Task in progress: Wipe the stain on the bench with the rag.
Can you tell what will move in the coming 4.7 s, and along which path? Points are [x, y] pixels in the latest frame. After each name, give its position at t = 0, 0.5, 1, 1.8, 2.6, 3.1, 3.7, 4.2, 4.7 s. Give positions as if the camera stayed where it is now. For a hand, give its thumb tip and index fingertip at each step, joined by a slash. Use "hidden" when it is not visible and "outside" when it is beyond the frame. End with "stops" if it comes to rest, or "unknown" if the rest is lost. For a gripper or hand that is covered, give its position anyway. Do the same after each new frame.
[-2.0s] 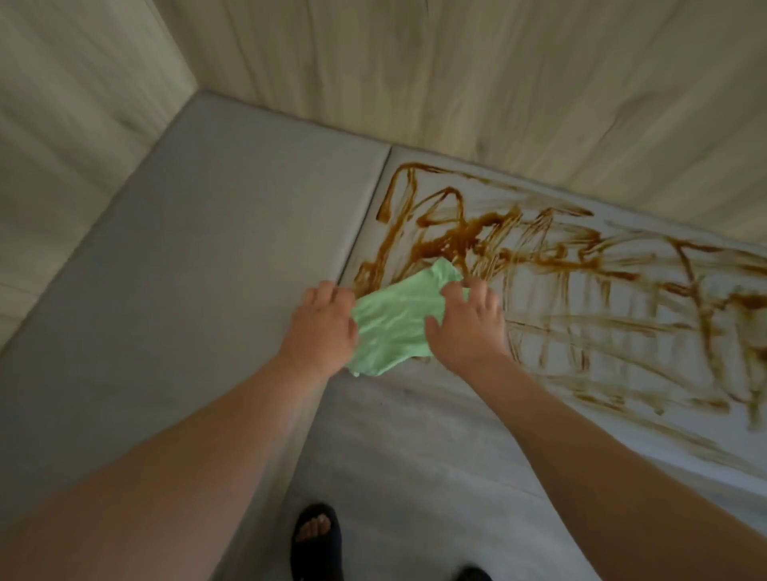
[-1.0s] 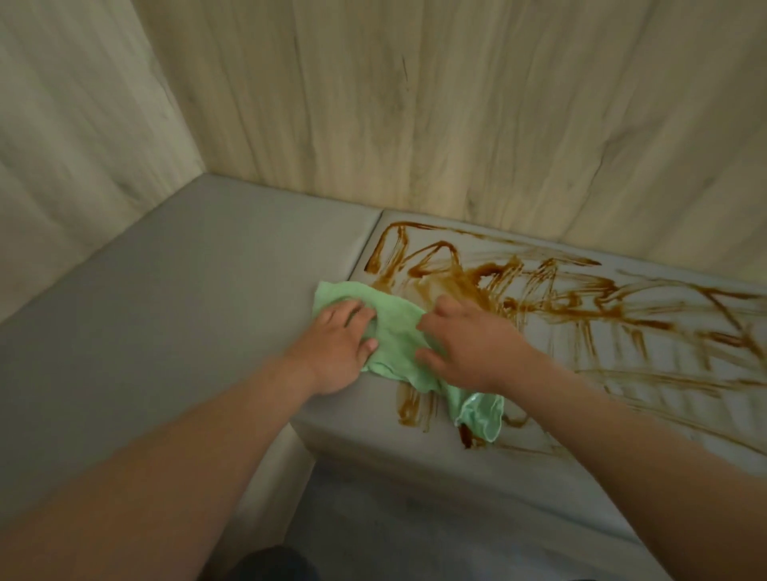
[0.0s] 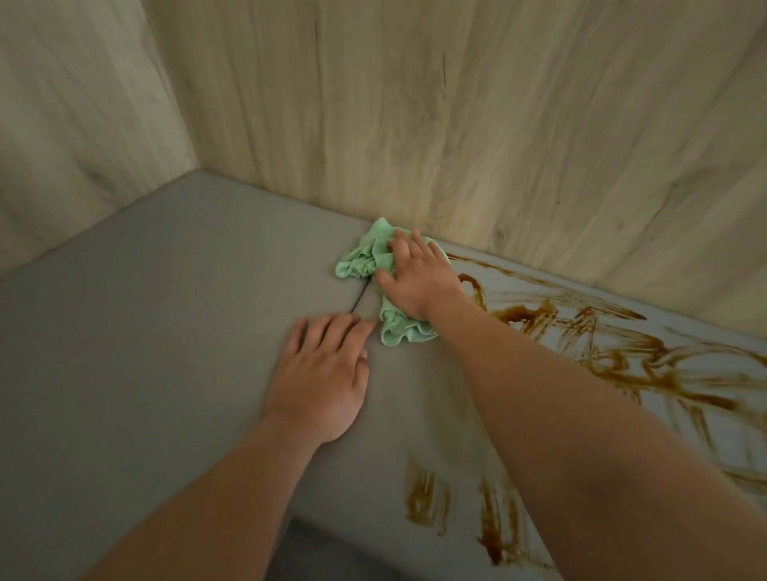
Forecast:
light green rag: [393, 278] [511, 297] [542, 404] [496, 423] [461, 460] [461, 463] [594, 524] [612, 435] [609, 380]
left hand: [360, 353]/[368, 323] [361, 355]/[368, 326] [364, 346]/[370, 324] [403, 350]/[394, 350] [433, 317]/[406, 311] [426, 345]/[408, 334] [477, 382]/[460, 355] [461, 408]/[459, 358] [455, 409]/[462, 342]
right hand: [379, 268]/[392, 237] [489, 279]/[526, 262] [511, 400]/[535, 345] [461, 413]/[489, 361] [407, 479]/[442, 396] [401, 474]/[447, 402] [578, 563]/[581, 463] [587, 441]/[604, 377] [582, 376]/[609, 335]

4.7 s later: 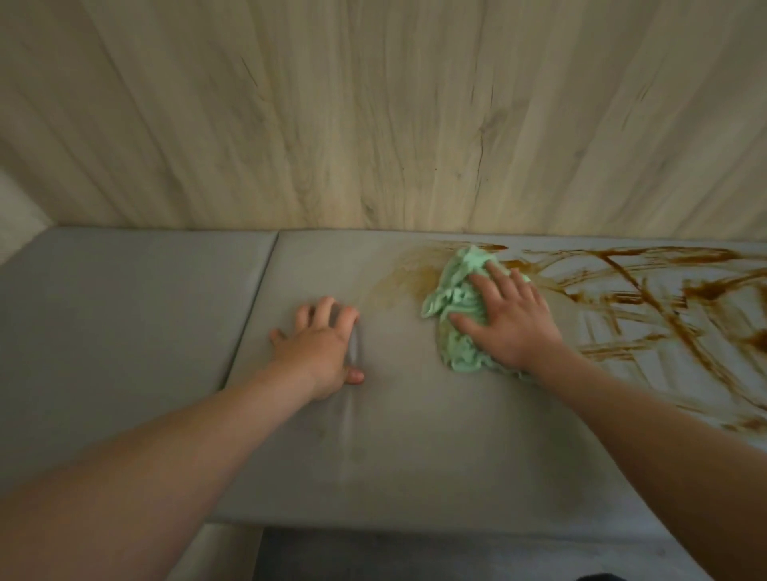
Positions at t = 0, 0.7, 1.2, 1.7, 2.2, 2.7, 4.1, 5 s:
light green rag: [477, 309] [381, 272] [557, 300] [629, 362] [606, 279] [597, 343] [721, 340] [651, 277]
left hand: [360, 377]/[353, 316] [360, 376]/[341, 297] [359, 378]/[331, 313] [523, 339]/[491, 287] [527, 344]/[502, 292] [529, 342]/[503, 291] [634, 407]/[623, 328] [622, 406]/[616, 320]
right hand: [452, 313]/[472, 271] [352, 282]/[364, 243] [529, 296]/[551, 266] [610, 357]/[625, 315] [588, 275]/[604, 247] [575, 346]/[585, 301] [689, 337]/[693, 297] [626, 276]/[636, 246]

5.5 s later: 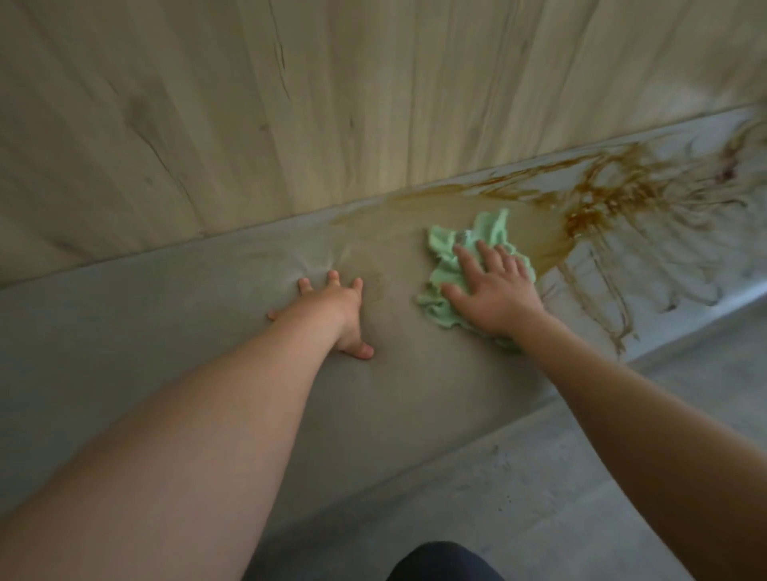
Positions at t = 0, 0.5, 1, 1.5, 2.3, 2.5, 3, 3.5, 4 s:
light green rag: [475, 274] [567, 296] [600, 239] [538, 194] [493, 216] [523, 238] [531, 319] [516, 315] [557, 282]
left hand: [373, 359]/[356, 275] [434, 337]/[407, 300] [477, 329]/[448, 249] [475, 336]/[446, 255] [470, 333]/[446, 253] [473, 332]/[442, 252] [501, 317]/[478, 309] [479, 297]/[474, 295] [495, 309]/[513, 316]
right hand: [446, 282]/[462, 244] [531, 298]/[561, 264] [561, 232]/[599, 218] [509, 187]/[543, 175] [478, 226]/[483, 195] [495, 247]/[510, 215] [519, 283]/[512, 259] [516, 271]/[505, 270] [673, 264]/[662, 252]

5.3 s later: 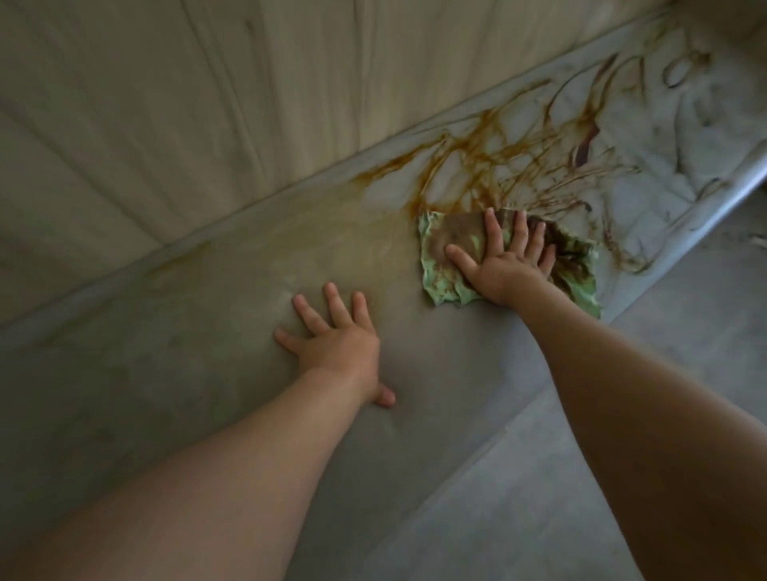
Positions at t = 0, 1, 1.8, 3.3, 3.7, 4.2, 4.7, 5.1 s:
light green rag: [503, 259] [494, 238] [507, 239] [475, 229] [550, 259] [620, 221] [516, 134] [529, 110]
left hand: [394, 395]/[349, 290] [379, 339]/[354, 295] [432, 330]/[368, 249] [427, 334]/[368, 256] [430, 327]/[370, 250] [518, 197]/[482, 170] [511, 210]/[470, 188] [510, 210]/[476, 179]
right hand: [446, 246]/[488, 213] [440, 233]/[484, 204] [470, 255]/[473, 210] [472, 285]/[441, 245] [539, 311]/[511, 258] [594, 257]/[576, 205] [486, 161]/[471, 124] [494, 123]/[492, 95]

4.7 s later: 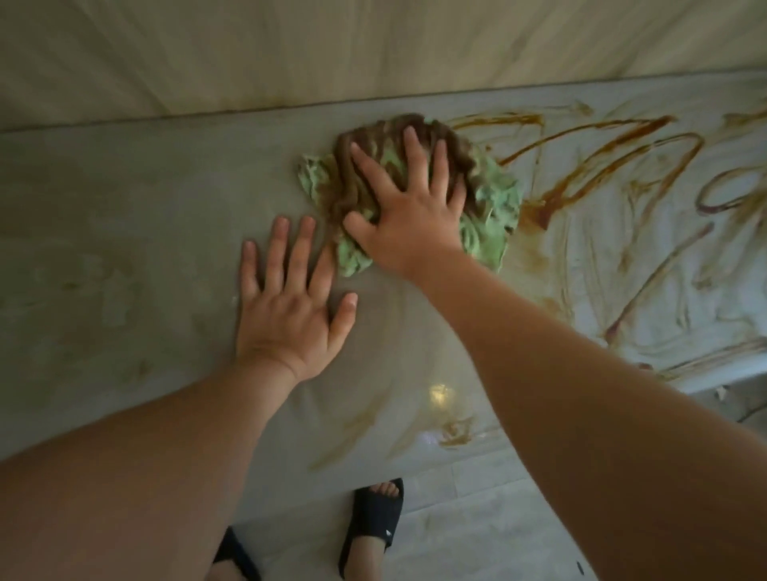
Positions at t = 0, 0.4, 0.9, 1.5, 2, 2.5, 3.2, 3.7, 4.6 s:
light green rag: [413, 192] [463, 159] [491, 220] [458, 281] [458, 289] [472, 291] [541, 308] [720, 116] [611, 352]
left hand: [348, 294]/[320, 236] [347, 294]/[326, 231] [344, 292]/[324, 229] [342, 295]/[326, 231] [338, 288]/[323, 235] [434, 348]/[423, 309] [505, 322]/[460, 286] [542, 177]/[579, 129] [456, 319]/[466, 302]
right hand: [347, 212]/[360, 145] [400, 157]/[428, 107] [420, 225]/[457, 174] [387, 295]/[447, 236] [456, 317]/[461, 271] [503, 347]/[510, 327] [651, 269]/[635, 250] outside [570, 359]/[592, 304]

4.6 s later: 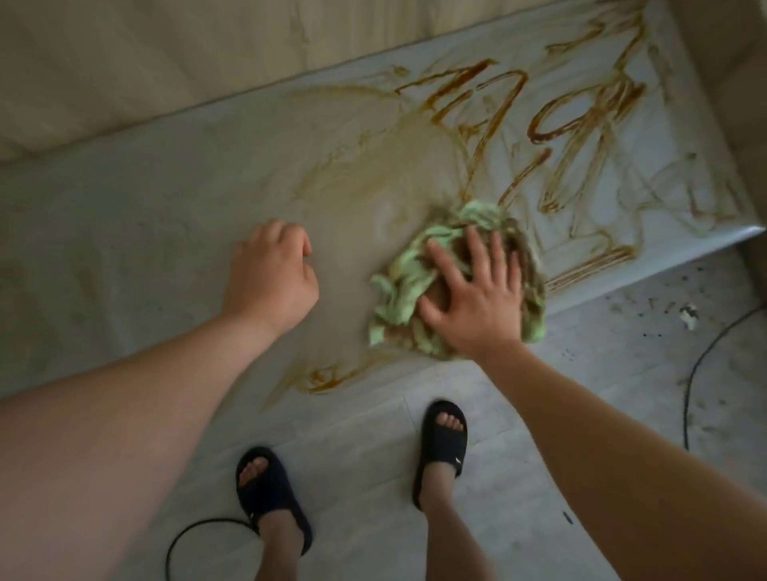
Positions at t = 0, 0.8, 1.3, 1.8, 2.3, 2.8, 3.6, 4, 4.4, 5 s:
light green rag: [458, 283] [524, 246] [475, 182] [435, 106] [420, 100] [385, 178] [622, 235] [691, 202] [643, 187] [632, 129]
left hand: [291, 274]/[300, 259] [349, 261]/[319, 217] [361, 269]/[287, 168] [362, 263]/[283, 170] [361, 262]/[285, 174] [355, 262]/[284, 180] [503, 216]/[484, 174] [512, 212]/[492, 146] [525, 204]/[491, 150] [522, 191]/[468, 109]
right hand: [421, 296]/[436, 243] [493, 220]/[537, 190] [443, 164]/[474, 127] [403, 83]/[441, 53] [398, 94]/[413, 58] [344, 210]/[351, 157] [601, 235]/[616, 193] [665, 191]/[717, 164] [622, 185]/[633, 141] [568, 129]/[582, 88]

